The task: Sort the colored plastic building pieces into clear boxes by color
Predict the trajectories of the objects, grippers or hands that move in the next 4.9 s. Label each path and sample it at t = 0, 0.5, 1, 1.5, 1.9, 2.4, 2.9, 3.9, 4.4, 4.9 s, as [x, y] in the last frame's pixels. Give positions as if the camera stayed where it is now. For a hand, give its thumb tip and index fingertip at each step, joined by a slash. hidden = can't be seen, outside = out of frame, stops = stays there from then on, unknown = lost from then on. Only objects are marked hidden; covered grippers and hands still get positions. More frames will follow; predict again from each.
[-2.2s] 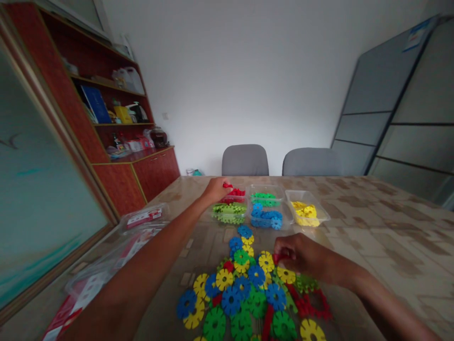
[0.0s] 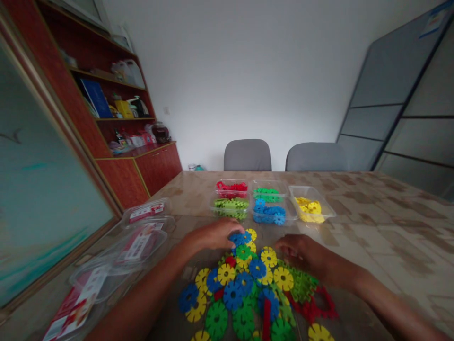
blue flower-shaped discs: [239, 238] [236, 242] [235, 243] [237, 242] [233, 245] [227, 245] [223, 243] [229, 246] [263, 238] [263, 207]
blue flower-shaped discs: [269, 303] [269, 303] [269, 303] [270, 304] [265, 288] [262, 276] [264, 284] [265, 262] [265, 238] [268, 209]
left hand: [233, 250]/[246, 236] [231, 258]/[238, 241] [230, 259]/[238, 240] [233, 255]/[245, 238] [233, 256]/[235, 241] [226, 249]/[233, 243] [222, 241]/[224, 239] [232, 250]/[230, 240] [263, 236]/[258, 229] [247, 214]/[246, 210]
right hand: [287, 259]/[280, 261] [286, 257]/[283, 263] [280, 306]/[258, 281] [291, 325]/[267, 294] [277, 290]/[272, 288] [272, 280]/[263, 270] [271, 285]/[270, 276] [270, 262]/[272, 261] [268, 238]/[274, 238] [271, 201]/[274, 199]

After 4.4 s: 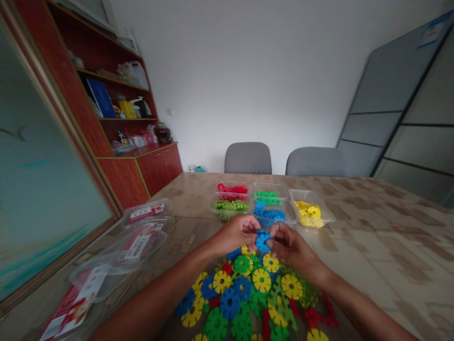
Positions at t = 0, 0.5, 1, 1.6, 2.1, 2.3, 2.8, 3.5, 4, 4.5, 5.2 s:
blue flower-shaped discs: [262, 242] [264, 210] hidden hidden hidden hidden hidden hidden hidden hidden hidden
blue flower-shaped discs: [265, 242] [268, 212] hidden hidden hidden hidden hidden hidden hidden hidden hidden
pile of mixed colored pieces: [246, 298] [246, 298] [246, 298] [248, 301] [255, 292] [254, 288] [249, 287] [244, 298] stops
green flower-shaped discs: hidden hidden hidden hidden hidden hidden hidden [229, 306] [218, 330] [220, 301] [222, 271]
green flower-shaped discs: hidden hidden hidden hidden hidden hidden hidden [271, 291] [259, 298] [252, 283] [249, 290]
left hand: [264, 239]/[258, 232] [248, 217]/[247, 213] [262, 255]/[263, 251] unknown
right hand: [268, 241]/[274, 242] [271, 204]/[274, 203] [293, 290]/[276, 265] outside/[288, 330] unknown

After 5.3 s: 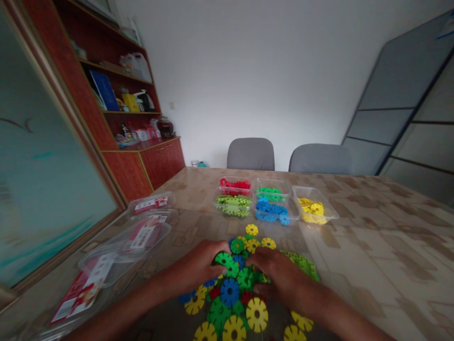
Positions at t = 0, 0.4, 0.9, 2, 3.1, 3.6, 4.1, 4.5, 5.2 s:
pile of mixed colored pieces: [245, 292] [245, 292] [245, 292] [245, 292] [252, 287] [254, 290] [239, 281] stops
green flower-shaped discs: [225, 263] [229, 263] [237, 270] [269, 192] hidden hidden hidden hidden hidden
green flower-shaped discs: [250, 278] [249, 276] [247, 271] [274, 194] hidden hidden hidden hidden hidden
lime green toothed piece: hidden hidden hidden hidden [257, 264] [248, 279] [244, 271] [238, 247] [227, 195]
bunch of lime green toothed frames: [304, 266] [304, 266] [304, 266] [304, 266] [289, 280] [289, 284] [291, 280] [290, 262] [286, 254]
left hand: [222, 271]/[225, 267] [226, 271]/[229, 269] [240, 283]/[233, 265] [213, 243]/[217, 235] [241, 279]/[253, 267] [252, 299]/[253, 284] [241, 283]/[252, 266] [239, 257]/[251, 241] [225, 198]/[229, 192]
right hand: [258, 290]/[247, 270] [257, 280]/[255, 273] [251, 280]/[242, 271] [303, 246]/[295, 240] [282, 261]/[276, 268] [298, 293]/[281, 274] [295, 307]/[277, 266] [293, 270]/[292, 267] [290, 262]/[293, 258]

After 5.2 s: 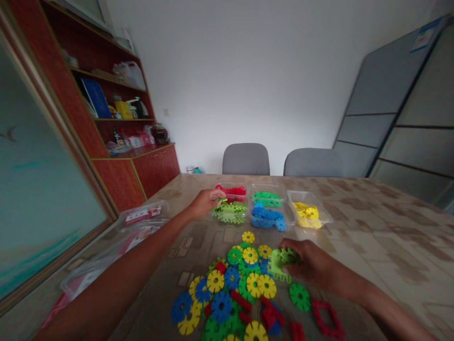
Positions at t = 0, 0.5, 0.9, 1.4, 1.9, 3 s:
bunch of lime green toothed frames: [282, 263] [279, 258] [248, 233] [229, 208] [234, 200] [227, 205]
left hand: [220, 205]/[224, 199] [223, 203]/[226, 201] [235, 232]/[236, 227] [213, 208]/[212, 208] [213, 206]/[217, 205] [213, 202]/[215, 208]
right hand: [287, 270]/[290, 266] [280, 263]/[284, 262] [247, 238]/[249, 235] [238, 213]/[239, 212] [241, 195]/[238, 192] [235, 203]/[232, 201]

